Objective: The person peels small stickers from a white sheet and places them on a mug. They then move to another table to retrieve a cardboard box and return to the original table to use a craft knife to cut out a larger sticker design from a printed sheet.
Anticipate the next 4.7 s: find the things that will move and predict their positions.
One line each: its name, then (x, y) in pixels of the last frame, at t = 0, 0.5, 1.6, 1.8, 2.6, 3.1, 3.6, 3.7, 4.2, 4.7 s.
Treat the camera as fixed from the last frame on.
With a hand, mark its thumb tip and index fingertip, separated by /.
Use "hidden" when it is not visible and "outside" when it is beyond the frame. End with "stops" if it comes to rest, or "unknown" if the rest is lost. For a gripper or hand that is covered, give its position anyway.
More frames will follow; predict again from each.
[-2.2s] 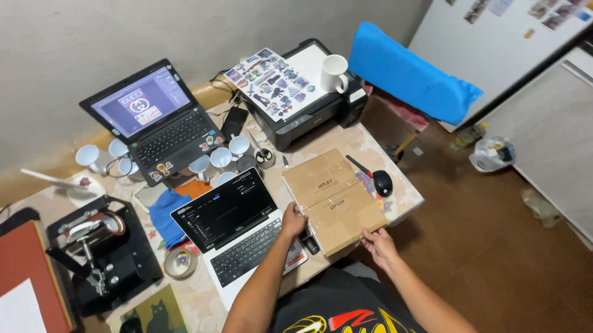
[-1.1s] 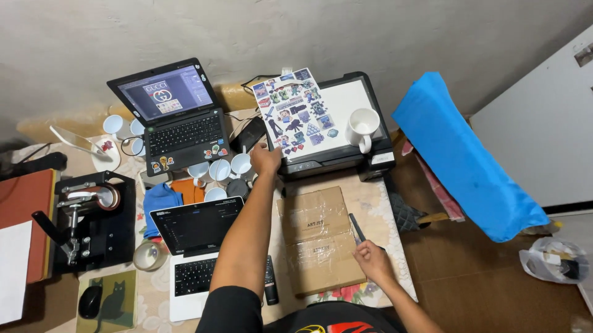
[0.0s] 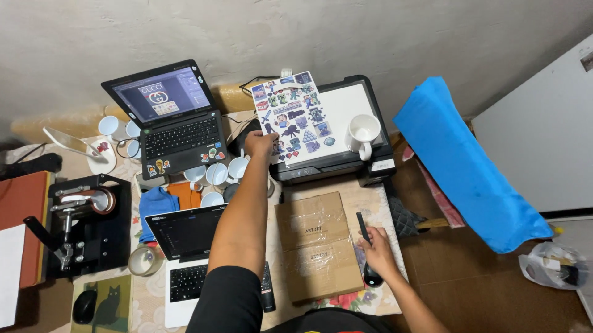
printed sheet of colorful cartoon stickers: (294, 117) (290, 120) (306, 224) (311, 239) (316, 255) (315, 261) stops
black and red craft knife: (364, 229) (365, 245) (326, 159) (337, 137) (340, 217) (313, 229) (315, 231) (313, 229) stops
small white sticker strip: (289, 86) (289, 86) (311, 162) (323, 142) (314, 140) stops
left hand: (277, 133)/(263, 135) (264, 132)/(259, 134) (276, 240)/(272, 240) (281, 253)/(277, 253) (294, 268)/(280, 259) (316, 236)/(315, 230) (312, 243)/(317, 234) stops
right hand: (361, 238)/(363, 230) (360, 251)/(358, 247) (315, 174)/(327, 172) (313, 153)/(326, 149) (339, 221)/(332, 220) (323, 250)/(315, 229) (319, 240)/(315, 243) (317, 236)/(314, 242) (316, 233)/(313, 242) (312, 235)/(311, 245)

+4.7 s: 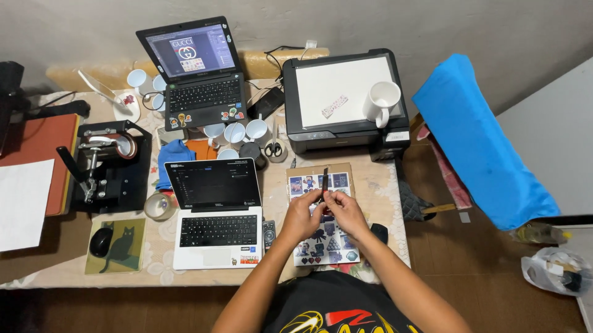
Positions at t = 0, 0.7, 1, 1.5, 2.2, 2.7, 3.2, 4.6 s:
black and red craft knife: (324, 186) (307, 214) (316, 213) (322, 211) stops
left hand: (324, 203)/(327, 191) (301, 223)/(301, 220) (309, 222)/(310, 217) (317, 212)/(321, 209) (315, 213)/(320, 210) (316, 214)/(320, 211) (318, 214)/(320, 213) (320, 217)/(320, 214)
right hand: (325, 191)/(322, 203) (327, 266)/(322, 230) (326, 266)/(322, 229) (311, 261)/(320, 224) (313, 247)/(321, 223) stops

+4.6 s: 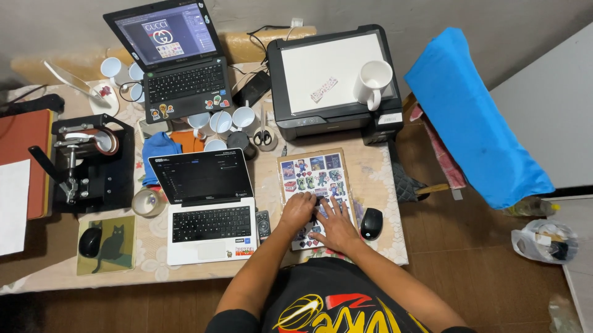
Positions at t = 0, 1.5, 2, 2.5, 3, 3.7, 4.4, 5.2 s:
black and red craft knife: (315, 201) (309, 200) (306, 200) (302, 200) (300, 200) (298, 200) (297, 201) (292, 202)
left hand: (313, 204)/(313, 201) (305, 201)/(306, 202) (303, 202)/(303, 203) (299, 203)/(300, 204) (297, 203)/(298, 203) (296, 202)/(297, 203) (294, 203)/(295, 204) (289, 204)/(291, 204)

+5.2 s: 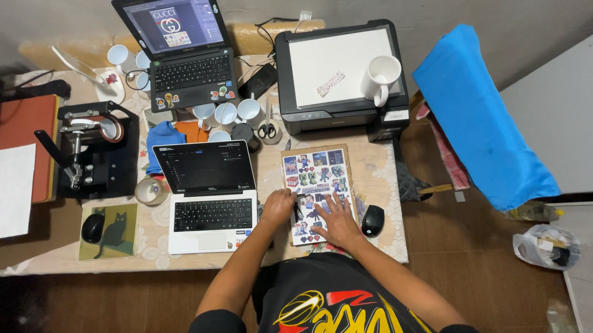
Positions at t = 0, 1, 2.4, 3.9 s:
left hand: (291, 199)/(293, 199) (286, 200)/(287, 199) (297, 204)/(293, 207) (301, 207)/(301, 207)
right hand: (309, 227)/(315, 206) (310, 227)/(315, 206) (311, 225)/(314, 205) (310, 213)/(308, 190)

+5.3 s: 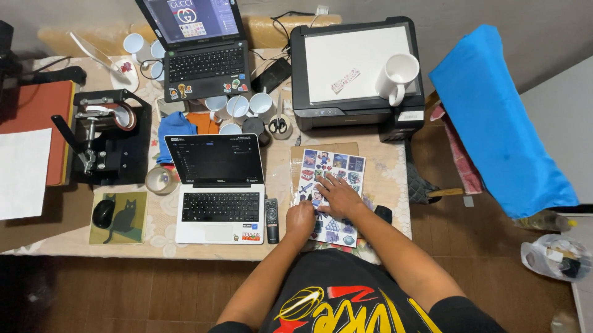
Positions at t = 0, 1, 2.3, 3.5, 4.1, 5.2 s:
black and red craft knife: (308, 200) (311, 181) (321, 177) (322, 179) (324, 182) (319, 183)
left hand: (307, 210)/(306, 209) (310, 184)/(310, 180) (318, 183)/(322, 184) (319, 184)/(322, 186) (320, 185)/(321, 188) (315, 187)/(315, 188)
right hand: (317, 210)/(317, 186) (331, 218)/(339, 195) (326, 212)/(334, 189) stops

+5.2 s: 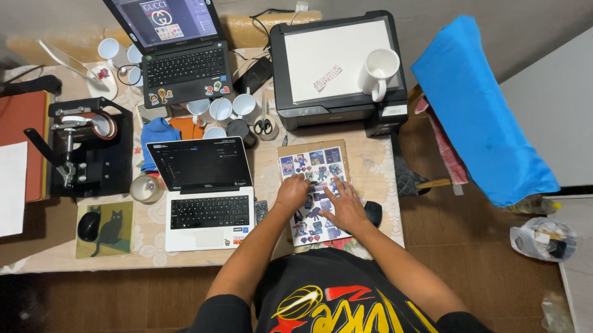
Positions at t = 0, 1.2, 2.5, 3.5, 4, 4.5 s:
black and red craft knife: (309, 182) (304, 183) (302, 186) stops

